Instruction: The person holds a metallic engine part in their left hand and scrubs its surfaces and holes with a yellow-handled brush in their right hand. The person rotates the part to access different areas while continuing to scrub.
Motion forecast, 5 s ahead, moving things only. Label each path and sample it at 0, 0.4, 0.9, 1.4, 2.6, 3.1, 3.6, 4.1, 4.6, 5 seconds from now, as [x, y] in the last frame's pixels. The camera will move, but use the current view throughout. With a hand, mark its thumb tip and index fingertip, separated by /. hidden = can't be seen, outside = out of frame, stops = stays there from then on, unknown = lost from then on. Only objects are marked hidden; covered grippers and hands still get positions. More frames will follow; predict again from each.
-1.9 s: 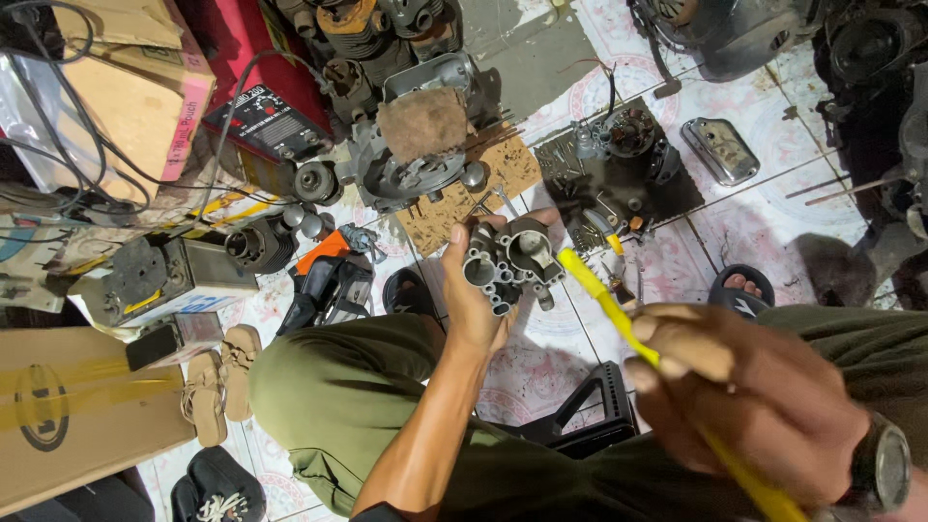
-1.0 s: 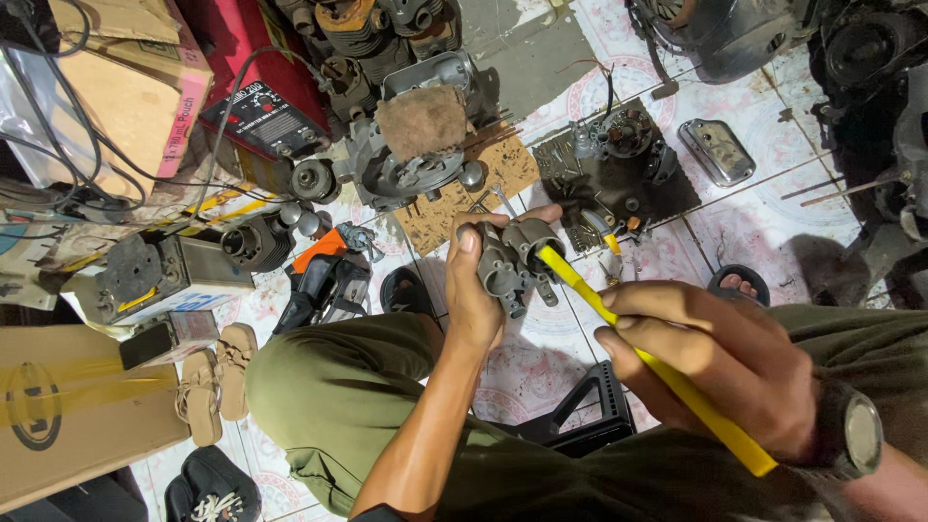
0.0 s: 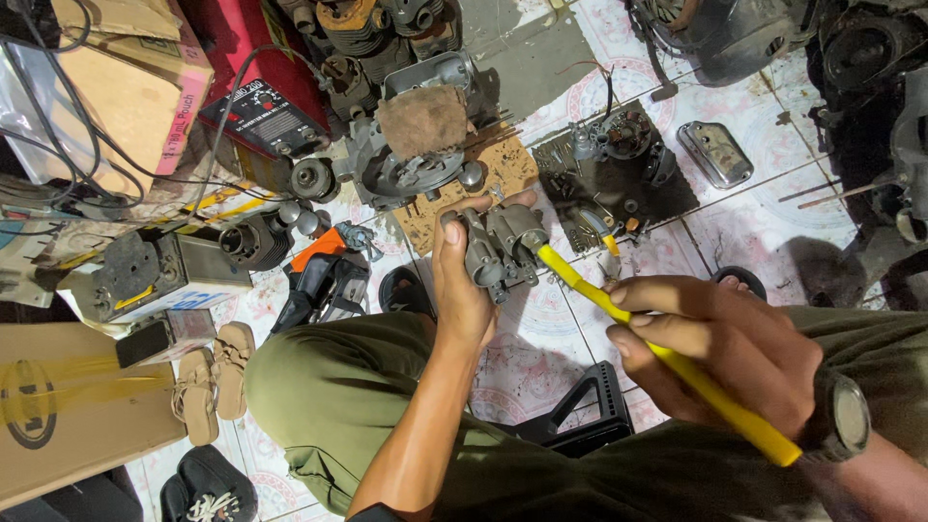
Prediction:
gray metal carburetor body: [502, 248] [509, 247] [518, 250] [508, 244] [511, 251] [507, 247] [518, 256] [498, 237] stops
yellow-handled wire brush: [660, 348] [616, 337] [617, 326] [612, 319] [621, 319] [605, 306] [632, 314] [688, 329] [639, 337] [603, 320]
left hand: [457, 231]/[488, 215] [472, 235]/[495, 216] [476, 237]/[495, 219] [462, 223]/[492, 213] [478, 218]/[497, 210] [473, 214]/[492, 206] [491, 226]/[499, 214] [441, 210]/[456, 195] [447, 216]/[481, 199] [466, 223]/[484, 207]
right hand: [621, 349]/[645, 340] [583, 336]/[594, 323] [578, 331]/[588, 306] [575, 322]/[598, 306] [580, 316]/[586, 292] [573, 310]/[591, 285] [590, 308]/[590, 295] [671, 328]/[651, 295] [610, 349]/[630, 329] [575, 321]/[583, 296]

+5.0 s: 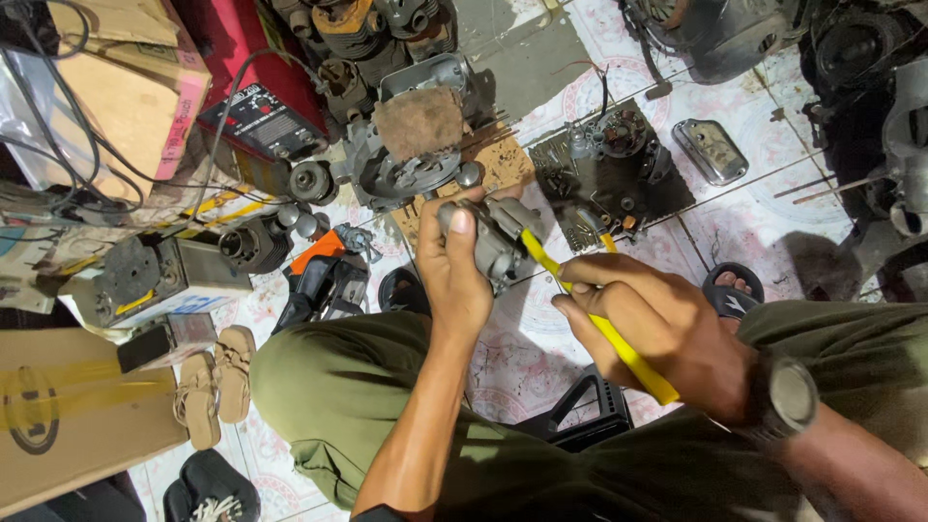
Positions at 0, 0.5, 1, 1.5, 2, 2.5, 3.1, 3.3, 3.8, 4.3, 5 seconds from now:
gray metal carburetor body: [496, 241] [500, 241] [508, 247] [471, 243] [472, 244] [487, 240] [490, 235] [500, 237] [517, 247] [527, 249] [514, 256]
yellow-handled wire brush: [596, 316] [677, 329] [610, 321] [687, 352] [682, 351] [694, 301] [694, 269] [720, 253] [738, 258] [645, 327] [611, 308]
left hand: [460, 223]/[477, 208] [461, 216]/[482, 203] [471, 227]/[487, 213] [417, 217]/[470, 196] [418, 217]/[473, 201] [434, 214]/[501, 201] [433, 215]/[517, 196] [441, 218]/[517, 200] [464, 222]/[517, 214] [482, 232]/[532, 219] [471, 238]/[509, 228]
right hand: [568, 318]/[576, 293] [629, 318]/[650, 314] [575, 316]/[595, 305] [645, 342]/[677, 348] [642, 348]/[678, 340] [653, 302]/[691, 287] [669, 274]/[693, 253] [688, 250]/[731, 237] [719, 256]/[747, 255] [609, 329]/[629, 305] [574, 321]/[588, 290]

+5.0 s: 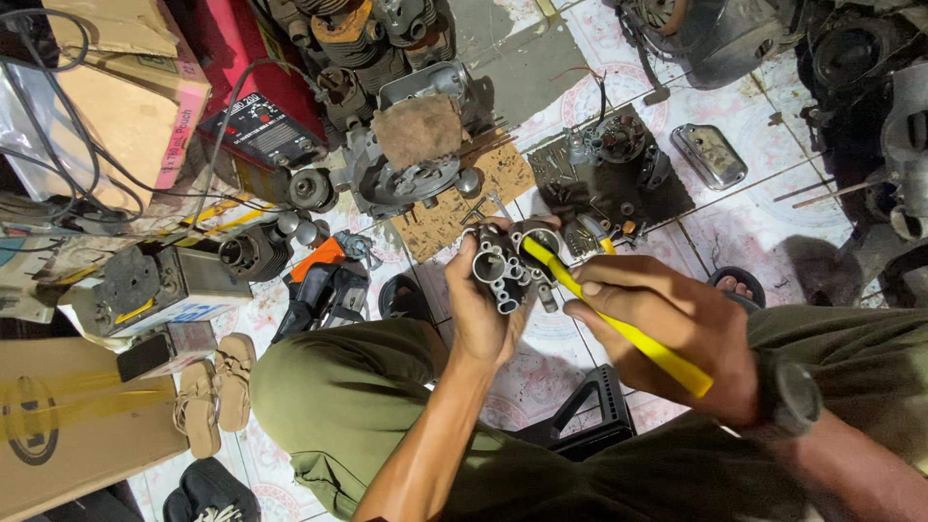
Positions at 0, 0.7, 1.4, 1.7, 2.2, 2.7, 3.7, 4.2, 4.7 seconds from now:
yellow-handled wire brush: [613, 318] [600, 332] [581, 349] [598, 348] [612, 339] [669, 366] [700, 311] [623, 341] [615, 321]
left hand: [471, 246]/[509, 236] [456, 249]/[498, 234] [457, 260]/[500, 239] [474, 257]/[523, 246] [466, 242]/[510, 237] [458, 236]/[505, 232] [478, 242]/[535, 240] [487, 217]/[557, 224] [495, 219]/[550, 214]
right hand: [576, 331]/[589, 300] [571, 341]/[587, 318] [553, 330]/[588, 346] [566, 325]/[604, 356] [583, 342]/[591, 333] [624, 343]/[655, 343] [640, 319]/[663, 297] [586, 348]/[583, 326] [567, 331]/[581, 324]

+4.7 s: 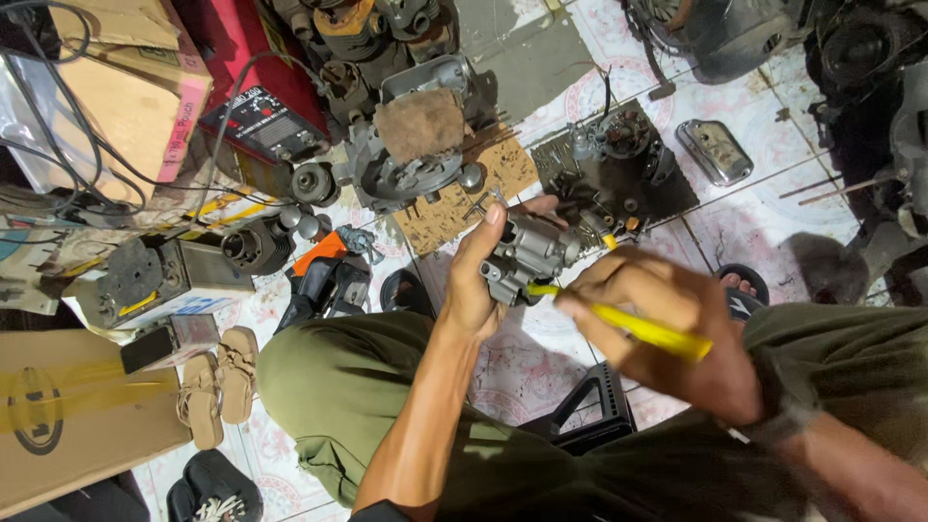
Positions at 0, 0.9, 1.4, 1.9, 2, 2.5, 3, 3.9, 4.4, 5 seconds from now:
gray metal carburetor body: [526, 255] [528, 245] [527, 249] [528, 255] [525, 254] [523, 250] [519, 249] [503, 241] [500, 237] [512, 237]
yellow-handled wire brush: [616, 318] [601, 324] [606, 320] [611, 326] [605, 325] [608, 310] [600, 321] [732, 288] [735, 293] [693, 311]
left hand: [496, 213]/[552, 208] [503, 198]/[541, 232] [502, 205]/[536, 234] [509, 213]/[543, 228] [505, 208]/[541, 221] [504, 215]/[533, 218] [504, 201]/[533, 197] [458, 200]/[542, 185] [457, 194]/[552, 190] [464, 198]/[552, 203]
right hand: [568, 327]/[582, 320] [565, 327]/[580, 324] [558, 318]/[578, 317] [563, 324]/[584, 323] [564, 329]/[576, 326] [563, 303]/[581, 308] [556, 313]/[569, 315] [691, 271]/[714, 285] [698, 273]/[711, 278] [639, 318]/[666, 298]

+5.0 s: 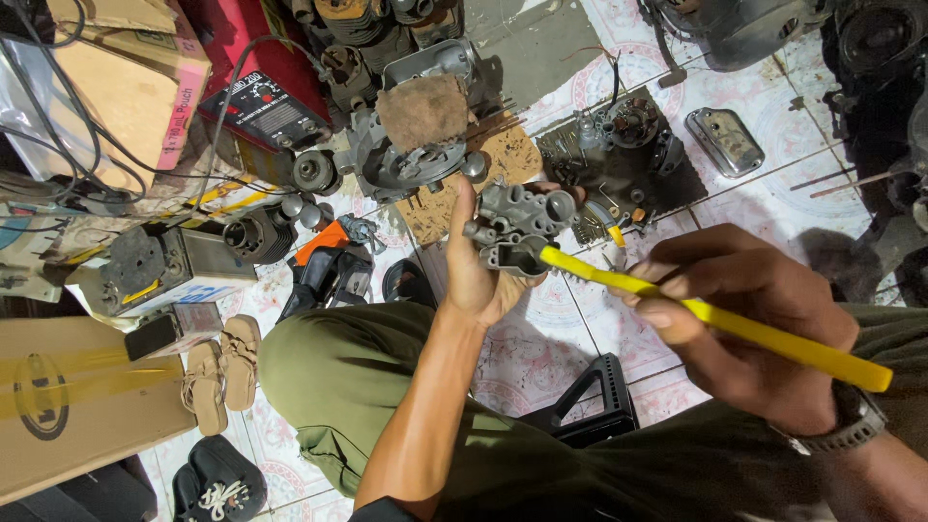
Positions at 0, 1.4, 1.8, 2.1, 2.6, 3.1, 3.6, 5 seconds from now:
gray metal carburetor body: [516, 229] [528, 219] [513, 204] [511, 200] [522, 198] [533, 198] [540, 201] [546, 209]
yellow-handled wire brush: [705, 312] [601, 279] [596, 280] [607, 272] [618, 289] [606, 285] [621, 261] [627, 281]
left hand: [468, 189]/[559, 194] [474, 201]/[540, 180] [463, 185]/[528, 168] [458, 176]/[528, 164] [472, 184]/[547, 152] [481, 190]/[545, 164] [490, 184]/[561, 167] [488, 192]/[534, 187]
right hand: [648, 318]/[676, 297] [586, 317]/[559, 271] [561, 282]/[572, 281] [598, 303]/[561, 271] [585, 290]/[581, 272] [577, 280]/[577, 274] [592, 276]/[576, 260] [586, 283]/[571, 262]

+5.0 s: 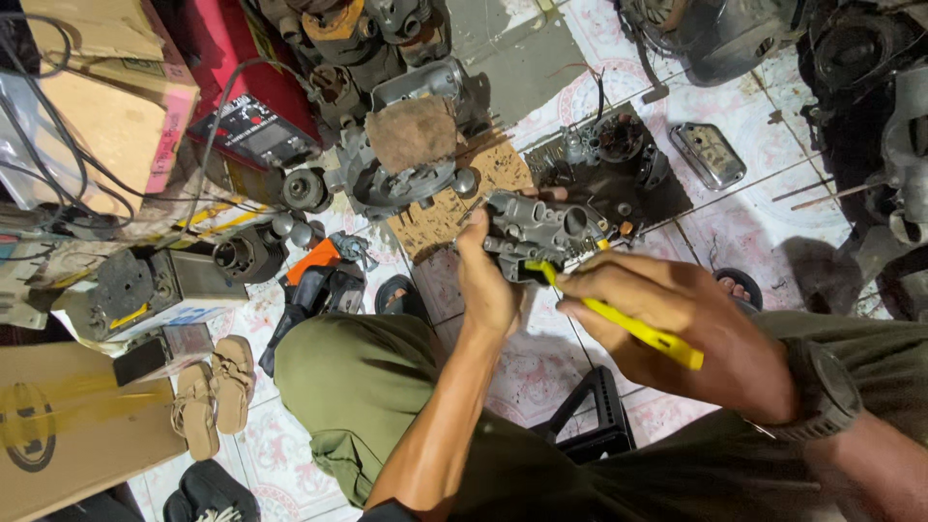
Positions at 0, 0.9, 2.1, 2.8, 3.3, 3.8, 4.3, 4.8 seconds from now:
gray metal carburetor body: [534, 235] [542, 234] [512, 234] [523, 238] [511, 243] [513, 245] [544, 246] [550, 248]
yellow-handled wire brush: [613, 315] [625, 344] [605, 326] [617, 334] [736, 339] [694, 352] [632, 342] [641, 327]
left hand: [476, 220]/[521, 213] [485, 215]/[548, 204] [451, 226]/[508, 209] [459, 220]/[505, 207] [457, 213]/[535, 194] [451, 223]/[530, 188] [488, 214]/[562, 200] [496, 213]/[568, 204]
right hand: [573, 317]/[558, 296] [585, 344]/[579, 322] [565, 317]/[569, 300] [590, 339]/[561, 317] [658, 343]/[664, 308] [630, 358]/[626, 332] [632, 331]/[583, 317] [628, 342]/[581, 312]

